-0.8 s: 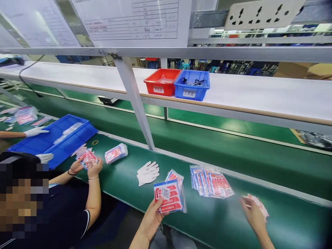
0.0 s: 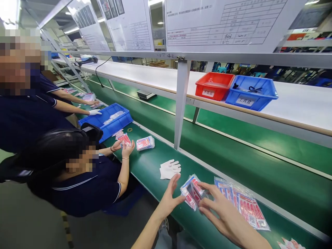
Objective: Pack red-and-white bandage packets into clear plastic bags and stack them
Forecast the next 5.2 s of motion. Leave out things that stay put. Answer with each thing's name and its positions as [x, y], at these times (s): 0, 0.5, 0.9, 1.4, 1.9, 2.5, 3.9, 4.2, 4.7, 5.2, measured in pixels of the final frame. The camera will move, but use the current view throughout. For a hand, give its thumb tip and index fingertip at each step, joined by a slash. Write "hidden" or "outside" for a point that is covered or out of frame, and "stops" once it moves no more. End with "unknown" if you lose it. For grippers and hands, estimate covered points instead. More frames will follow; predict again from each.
clear bag with red-and-blue printed card: [196, 192] [197, 205] [197, 204] [202, 203] [202, 207] [200, 211] [238, 208] [238, 203] stops
clear bag with red-and-blue printed card: hidden hidden hidden hidden hidden hidden hidden [197, 189] [195, 185] [190, 186]
left hand: [185, 198]/[179, 176] [194, 201]/[195, 203] [195, 203]/[198, 206] [199, 199]/[202, 201] [198, 202]/[201, 202] [195, 209]/[198, 211] [208, 209]/[205, 204] [192, 216]/[191, 220] [184, 214]/[185, 221] [189, 186]/[188, 192]
right hand: [203, 209]/[201, 211] [214, 199]/[212, 193] [201, 198]/[203, 203] [206, 200]/[207, 202] [223, 205]/[224, 212] [208, 210]/[208, 210] [239, 207]/[233, 204] [216, 193]/[218, 190] [202, 183]/[204, 184] [191, 198]/[188, 194]

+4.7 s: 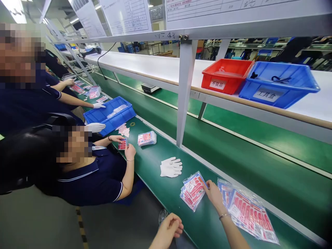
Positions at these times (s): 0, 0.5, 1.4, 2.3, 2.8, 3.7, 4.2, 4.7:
clear bag with red-and-blue printed card: [195, 187] [187, 193] [178, 222] [171, 212] [176, 222] [174, 222] [184, 211] [199, 206]
small red-and-white bandage packet: hidden hidden hidden hidden hidden [185, 210] [219, 199] outside
left hand: [181, 218]/[182, 224] [188, 190]/[187, 195] [188, 209]/[184, 212] [187, 215]/[184, 224] [164, 195]/[173, 196] [175, 213]/[180, 206] [181, 205]/[186, 204] [192, 200]/[193, 196]
right hand: [204, 184]/[206, 185] [190, 201]/[187, 197] [184, 213]/[185, 213] [190, 219]/[183, 218] [195, 212]/[190, 207] [186, 208]/[183, 214] [223, 199]/[218, 200] [288, 244]/[287, 248]

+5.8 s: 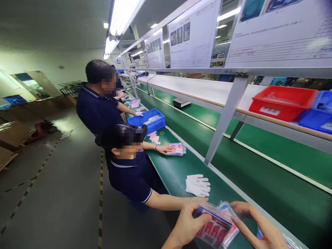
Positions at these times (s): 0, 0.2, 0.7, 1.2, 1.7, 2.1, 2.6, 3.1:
clear bag with red-and-blue printed card: [213, 225] [218, 226] [220, 227] [225, 231] [230, 238] [234, 241] [224, 244] hidden
left hand: [214, 218]/[213, 213] [215, 218]/[215, 217] [226, 231]/[228, 227] [223, 225]/[225, 227] [231, 236]/[234, 239] [234, 238]/[239, 238] [224, 225]/[225, 229] outside
right hand: [236, 221]/[233, 212] [222, 218]/[220, 211] [226, 221]/[229, 231] [247, 231]/[252, 246] [237, 235]/[241, 248] [235, 236]/[236, 246] outside unknown

